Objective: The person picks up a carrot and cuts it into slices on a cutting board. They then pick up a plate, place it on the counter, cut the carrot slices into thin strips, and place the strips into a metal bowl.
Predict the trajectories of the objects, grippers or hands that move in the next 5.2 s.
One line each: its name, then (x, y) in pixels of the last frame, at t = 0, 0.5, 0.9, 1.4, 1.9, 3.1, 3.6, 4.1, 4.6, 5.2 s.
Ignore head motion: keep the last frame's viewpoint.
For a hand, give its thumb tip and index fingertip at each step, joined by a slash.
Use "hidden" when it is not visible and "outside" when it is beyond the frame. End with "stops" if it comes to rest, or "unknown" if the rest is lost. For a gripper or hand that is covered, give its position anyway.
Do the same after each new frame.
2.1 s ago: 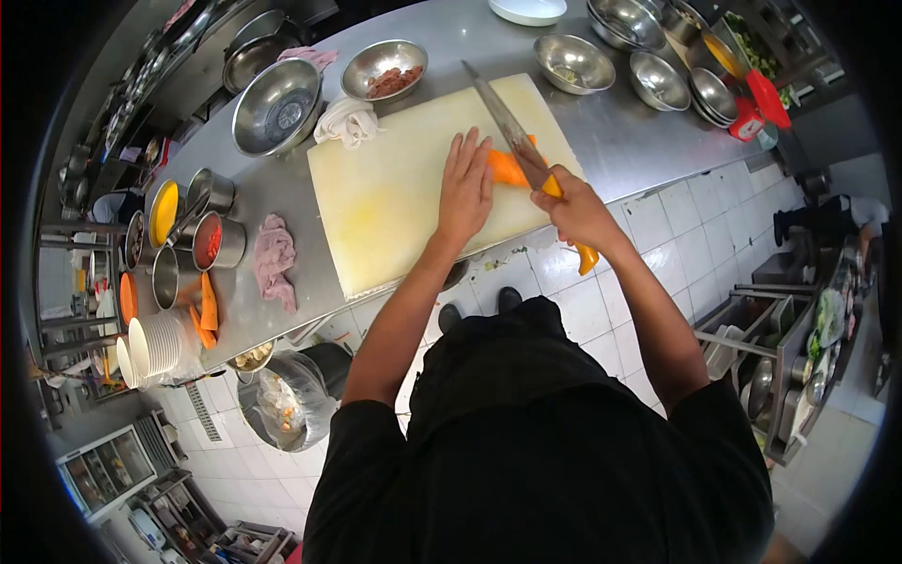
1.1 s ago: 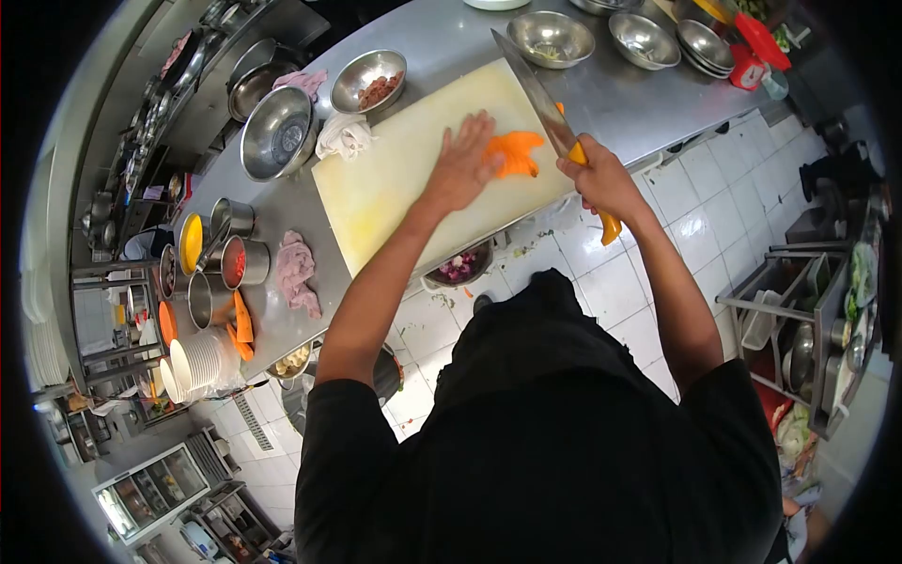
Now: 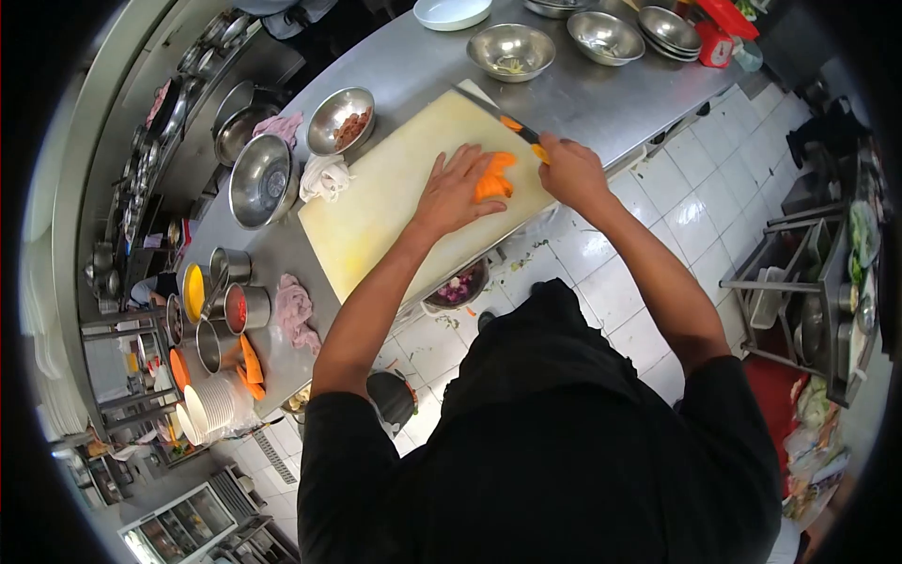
knife with orange handle: (519, 128) (514, 120) (514, 120) (514, 120) (514, 118) (520, 155) (520, 167) (512, 151) (515, 166) (507, 161)
pile of carrot slices: (492, 176) (481, 178) (481, 182) (484, 183) (483, 184) (460, 188) (473, 183) (448, 190) (468, 186) (465, 188)
left hand: (502, 207)/(489, 154) (494, 202)/(482, 170) (492, 199)/(478, 167) (503, 202)/(483, 155) (500, 197)/(495, 169) (421, 204)/(422, 199) (494, 210)/(471, 159) (510, 188)/(496, 161) (490, 197)/(478, 166) (502, 187)/(497, 168)
right hand: (547, 165)/(547, 145) (500, 166)/(494, 156) (496, 168)/(498, 168) (535, 167)/(528, 158) (573, 115)/(567, 104) (566, 194)/(567, 185) (556, 212)/(552, 183) (561, 190)/(545, 162) (545, 211)/(543, 180) (534, 207)/(535, 174)

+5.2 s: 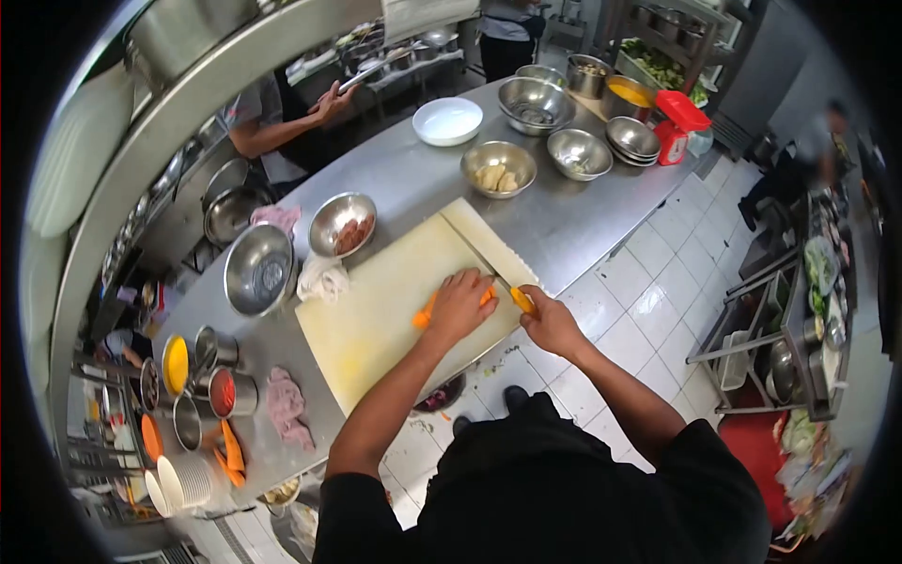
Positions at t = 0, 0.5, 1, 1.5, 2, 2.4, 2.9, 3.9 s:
knife with orange handle: (500, 278) (509, 266) (480, 280) (466, 277) (470, 278) (471, 287) stops
left hand: (495, 301)/(490, 284) (487, 302)/(484, 285) (475, 307)/(477, 296) (474, 304)/(475, 292) (475, 306)/(476, 292) (475, 306)/(475, 291) (474, 305)/(473, 292) (467, 299)/(464, 290)
right hand: (524, 318)/(523, 289) (536, 303)/(532, 276) (512, 315)/(505, 285) (503, 317)/(490, 280) (502, 309)/(490, 271) (506, 324)/(493, 284) (506, 325)/(492, 284) (499, 323)/(485, 281)

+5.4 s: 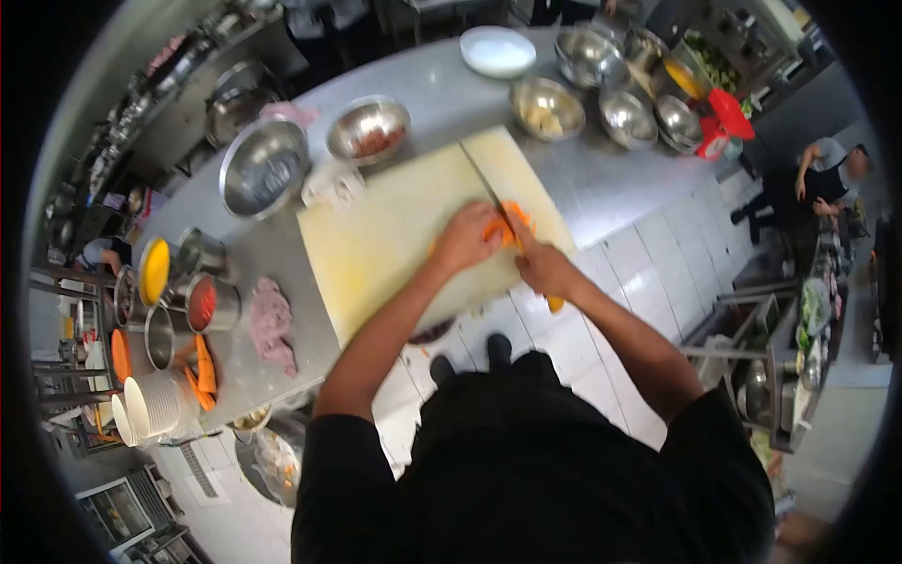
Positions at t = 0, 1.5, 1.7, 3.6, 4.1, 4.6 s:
knife with orange handle: (503, 213) (510, 183) stops
white round plate: hidden hidden hidden (257, 554) (215, 527) (199, 475)
right hand: (521, 262)/(515, 212) (384, 287)/(383, 270) (401, 291)/(402, 273) unknown

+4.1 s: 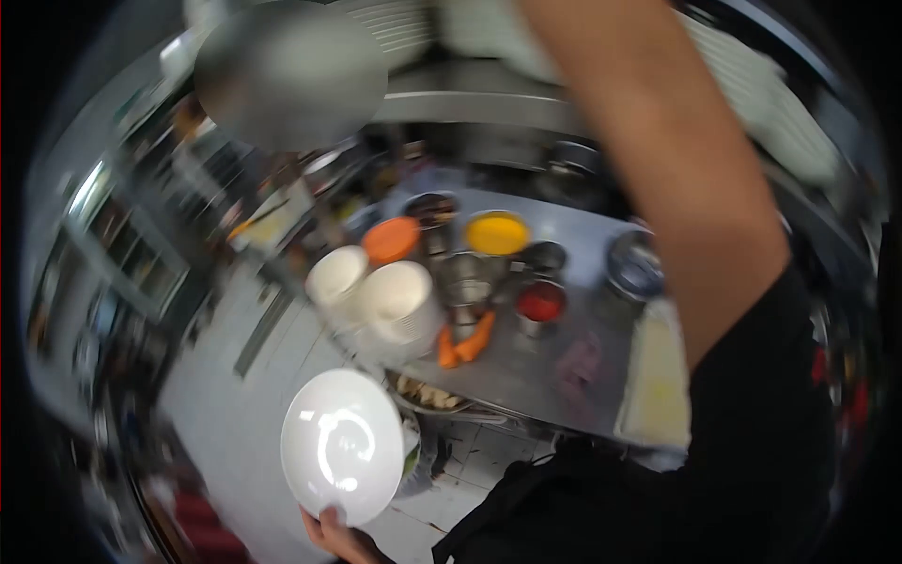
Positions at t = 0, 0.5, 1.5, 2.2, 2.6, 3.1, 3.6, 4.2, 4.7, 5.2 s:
knife with orange handle: (754, 393) (754, 393) (754, 393) (754, 393) (754, 393) (753, 395) (756, 401) (750, 414) (749, 416) (749, 406)
white round plate: (342, 447) (425, 408) (767, 472) (782, 442) (787, 425) stops
white round plate: hidden (471, 386) (775, 481) (786, 443) (788, 424) stops
left hand: (327, 505)/(306, 481) (393, 478)/(380, 458) (760, 463)/(769, 436) (786, 437)/(785, 420) (785, 424)/(784, 409) (738, 419)/(743, 411) (738, 423)/(742, 415) (734, 420)/(738, 413) stops
right hand: outside (636, 329)/(613, 344) (801, 508)/(808, 490) (799, 462)/(802, 445) (797, 443)/(799, 432) (763, 437)/(771, 418) (764, 427)/(768, 409) (749, 446)/(761, 421) (747, 451)/(757, 427) (751, 436)/(760, 410)

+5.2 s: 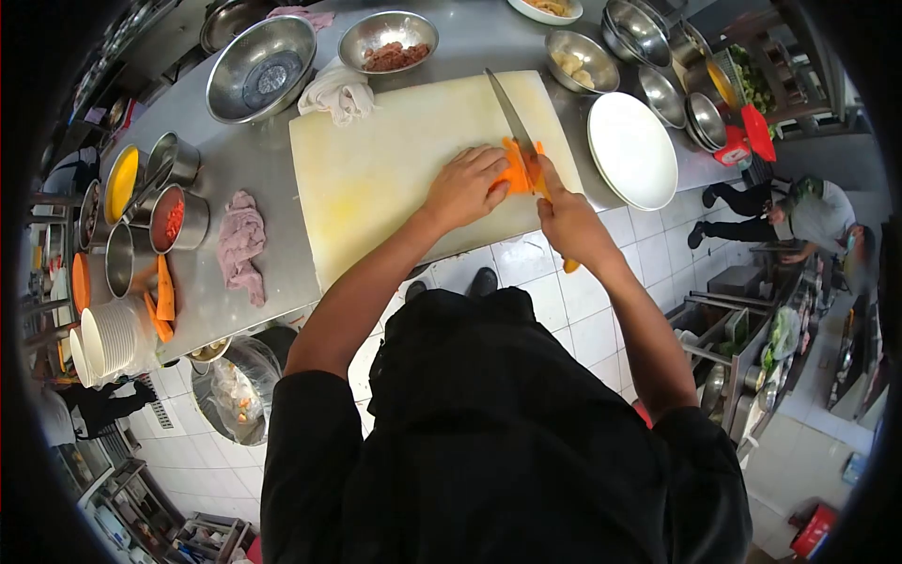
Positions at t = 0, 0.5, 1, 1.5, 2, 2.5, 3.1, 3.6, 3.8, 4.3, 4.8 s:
knife with orange handle: (528, 155) (520, 159) (517, 153) (514, 153) (518, 159) (511, 158) (515, 170) (513, 162) (507, 146) (505, 164) (503, 153)
left hand: (505, 184)/(506, 164) (504, 185)/(504, 163) (503, 186)/(502, 165) (494, 176)/(497, 162) (494, 176)/(495, 160) (495, 175)/(494, 159) (485, 173)/(491, 159) stops
right hand: (545, 207)/(549, 159) (532, 216)/(540, 170) (532, 210)/(537, 160) (523, 214)/(532, 164) (528, 219)/(535, 168) (518, 217)/(527, 166) (526, 225)/(532, 173) (521, 213)/(525, 160) (517, 198)/(522, 147) (516, 221)/(523, 167) (513, 211)/(519, 157)

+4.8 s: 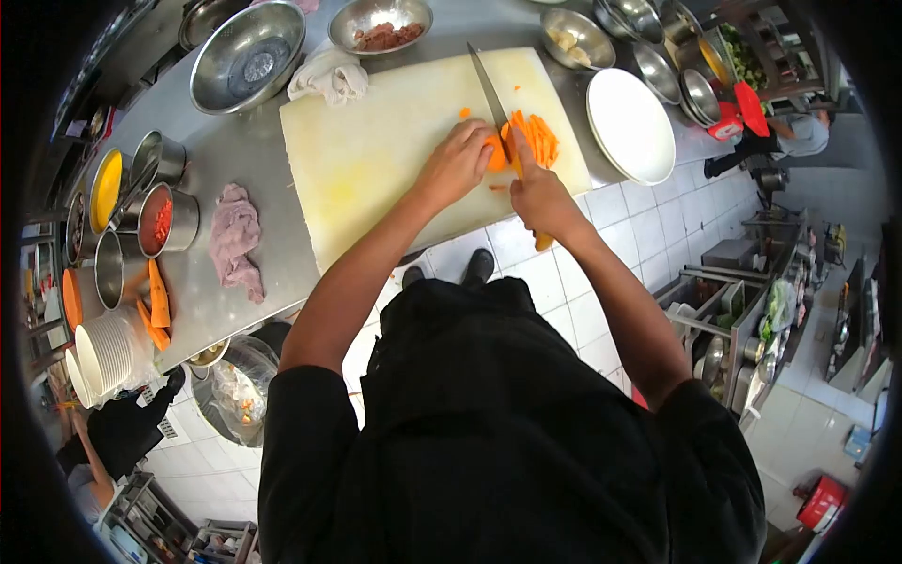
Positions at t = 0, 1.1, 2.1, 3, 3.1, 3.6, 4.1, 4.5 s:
knife with orange handle: (505, 130) (501, 132) (504, 147) (496, 144) (485, 142) (491, 150) (484, 142) (479, 141)
left hand: (489, 149)/(488, 137) (472, 154)/(482, 140) (472, 153)/(478, 141) (470, 153)/(476, 140) (470, 153)/(476, 139) (464, 155)/(471, 144) (459, 155)/(467, 147) (456, 156)/(464, 148)
right hand: (520, 187)/(523, 132) (517, 188)/(520, 134) (519, 190)/(522, 139) (508, 192)/(508, 136) (499, 200)/(503, 143) (503, 203)/(508, 147) (499, 198)/(503, 141) (492, 199)/(495, 138)

